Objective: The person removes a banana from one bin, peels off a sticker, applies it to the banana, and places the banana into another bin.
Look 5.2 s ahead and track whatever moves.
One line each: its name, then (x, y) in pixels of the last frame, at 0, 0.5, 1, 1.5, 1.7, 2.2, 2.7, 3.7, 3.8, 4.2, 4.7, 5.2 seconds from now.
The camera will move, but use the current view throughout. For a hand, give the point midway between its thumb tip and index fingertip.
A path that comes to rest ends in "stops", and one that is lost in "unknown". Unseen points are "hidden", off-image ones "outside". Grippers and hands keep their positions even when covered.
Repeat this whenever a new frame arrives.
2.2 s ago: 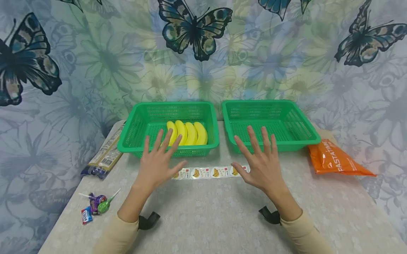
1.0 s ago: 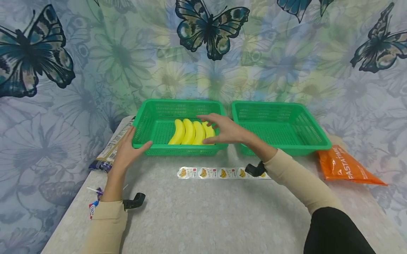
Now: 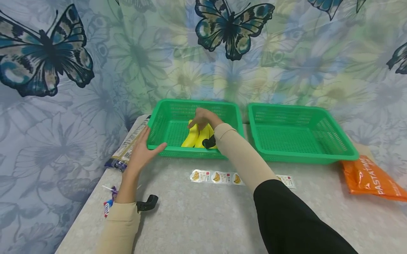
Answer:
yellow banana: (193, 135) (191, 135) (191, 135) (193, 127) (196, 122) (224, 126) (249, 159) (267, 216) (268, 219) (270, 222) stops
right hand: (186, 122) (183, 123) (182, 129) (187, 119) (190, 112) (217, 112) (238, 145) (253, 199) (254, 202) stops

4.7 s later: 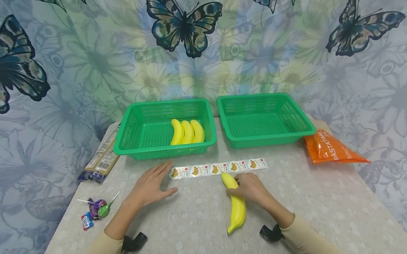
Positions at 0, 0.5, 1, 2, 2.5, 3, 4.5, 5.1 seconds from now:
white sticker with banana picture: (179, 172) (179, 172) (179, 172) (178, 173) (177, 174) (178, 175) (203, 161) (231, 187)
right hand: (225, 190) (225, 188) (185, 170) (171, 172) (171, 172) (175, 174) (202, 161) (229, 181)

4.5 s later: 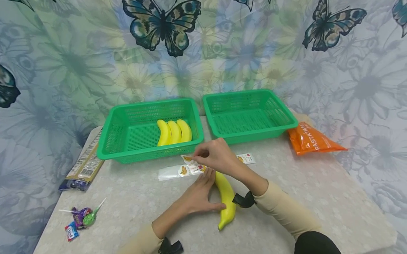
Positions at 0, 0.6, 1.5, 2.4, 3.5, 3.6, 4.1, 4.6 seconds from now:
white sticker with banana picture: (190, 160) (220, 183) (226, 192) stops
right hand: (188, 159) (216, 177) (223, 186) stops

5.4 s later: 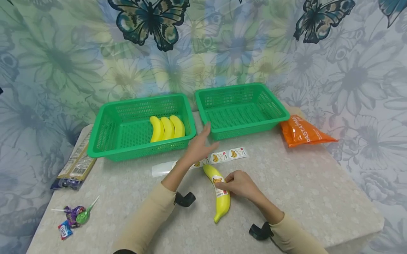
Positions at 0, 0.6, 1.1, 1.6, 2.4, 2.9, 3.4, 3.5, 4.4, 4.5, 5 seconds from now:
yellow banana: (221, 193) (223, 194) (241, 178) (250, 101) (238, 109) (239, 115) stops
white sticker with banana picture: (219, 186) (220, 187) (237, 171) (247, 96) (236, 106) (238, 113) stops
left hand: (209, 133) (210, 116) (209, 116) (209, 116) (208, 117) (209, 117) (209, 117) (209, 116) (165, 129) (140, 129) (95, 134)
right hand: (215, 187) (214, 185) (229, 168) (240, 94) (230, 105) (234, 111) (236, 102) (235, 101) (229, 104) stops

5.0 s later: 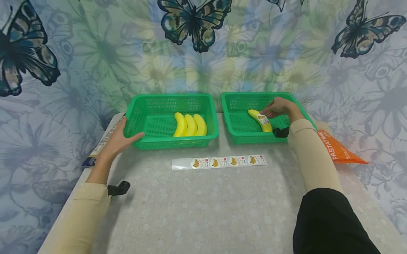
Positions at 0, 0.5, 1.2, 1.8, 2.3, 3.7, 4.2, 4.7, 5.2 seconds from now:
yellow banana: (181, 125) (181, 125) (181, 125) (181, 125) (178, 127) (194, 116) (225, 174) (233, 194) (235, 195)
right hand: (257, 112) (250, 113) (187, 108) (174, 113) (171, 122) (187, 110) (216, 161) (226, 183) (227, 185)

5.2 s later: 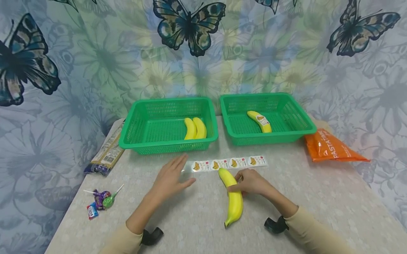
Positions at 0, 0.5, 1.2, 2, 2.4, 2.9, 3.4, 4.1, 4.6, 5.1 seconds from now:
left hand: (184, 165) (187, 175) (187, 175) unknown
right hand: (226, 186) (227, 187) (193, 158) (189, 167) stops

